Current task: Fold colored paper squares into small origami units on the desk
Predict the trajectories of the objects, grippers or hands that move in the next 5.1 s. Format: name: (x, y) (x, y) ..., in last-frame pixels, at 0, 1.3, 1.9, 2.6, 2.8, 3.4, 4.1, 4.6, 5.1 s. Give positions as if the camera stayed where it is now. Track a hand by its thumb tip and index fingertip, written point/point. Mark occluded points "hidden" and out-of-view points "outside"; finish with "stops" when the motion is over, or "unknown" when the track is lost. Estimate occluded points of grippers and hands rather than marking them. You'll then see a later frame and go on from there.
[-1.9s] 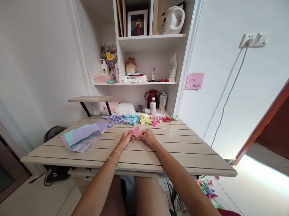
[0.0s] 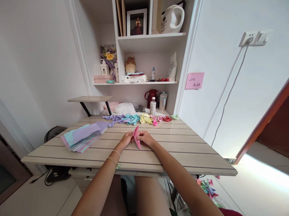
right hand: (136, 138)/(138, 139) (135, 138)/(137, 141) (136, 134)/(137, 139) (141, 137)/(139, 137) (142, 137)/(141, 137) (141, 136)/(140, 137) (139, 138)/(140, 141) (140, 138)/(141, 141) (142, 131)/(140, 131)

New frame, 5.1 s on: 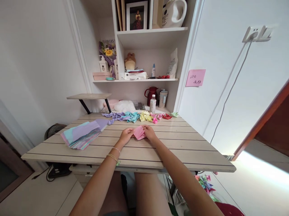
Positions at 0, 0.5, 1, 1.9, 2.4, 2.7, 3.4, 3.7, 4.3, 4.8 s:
left hand: (136, 131)/(135, 132) (135, 131)/(134, 131) (134, 130)/(133, 130) (136, 130)/(136, 130) (137, 132)/(138, 131) (135, 131)/(134, 129) (137, 132)/(136, 129) (137, 132)/(136, 129) (139, 136)/(137, 130) (138, 134)/(138, 132)
right hand: (142, 128)/(140, 129) (137, 132)/(137, 130) (141, 129)/(138, 126) (138, 128)/(137, 131) (139, 128)/(140, 131) (140, 130)/(139, 129) (139, 130)/(137, 130) (137, 131)/(136, 129) (137, 134)/(137, 130) (139, 133)/(137, 131)

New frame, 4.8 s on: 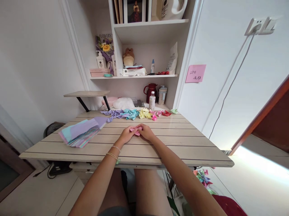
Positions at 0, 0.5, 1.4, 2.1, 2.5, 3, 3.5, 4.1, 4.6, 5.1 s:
left hand: (137, 131)/(137, 129) (137, 131)/(137, 129) (136, 132)/(135, 126) (132, 126)/(132, 128) (133, 127)/(132, 128) (132, 127)/(133, 128) (136, 129)/(136, 129) (134, 132)/(135, 129) stops

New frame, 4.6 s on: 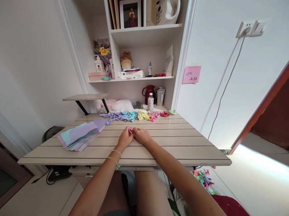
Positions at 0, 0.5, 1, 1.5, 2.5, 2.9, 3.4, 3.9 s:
left hand: (132, 134)/(133, 130) (132, 133)/(132, 128) (134, 136)/(135, 129) (133, 131)/(133, 129) (130, 127)/(131, 126) stops
right hand: (134, 133)/(134, 132) (136, 131)/(136, 129) (136, 132)/(134, 131) (136, 131)/(133, 129) (135, 128)/(134, 127) (136, 125)/(136, 128) (136, 126)/(136, 126) (136, 127)/(136, 128)

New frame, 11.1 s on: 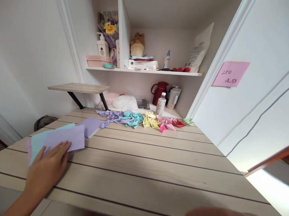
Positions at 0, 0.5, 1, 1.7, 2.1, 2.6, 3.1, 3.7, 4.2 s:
lavender folded paper sheet: (65, 139) (90, 135) (113, 131) (138, 138) (133, 142) (132, 145) (140, 141) stops

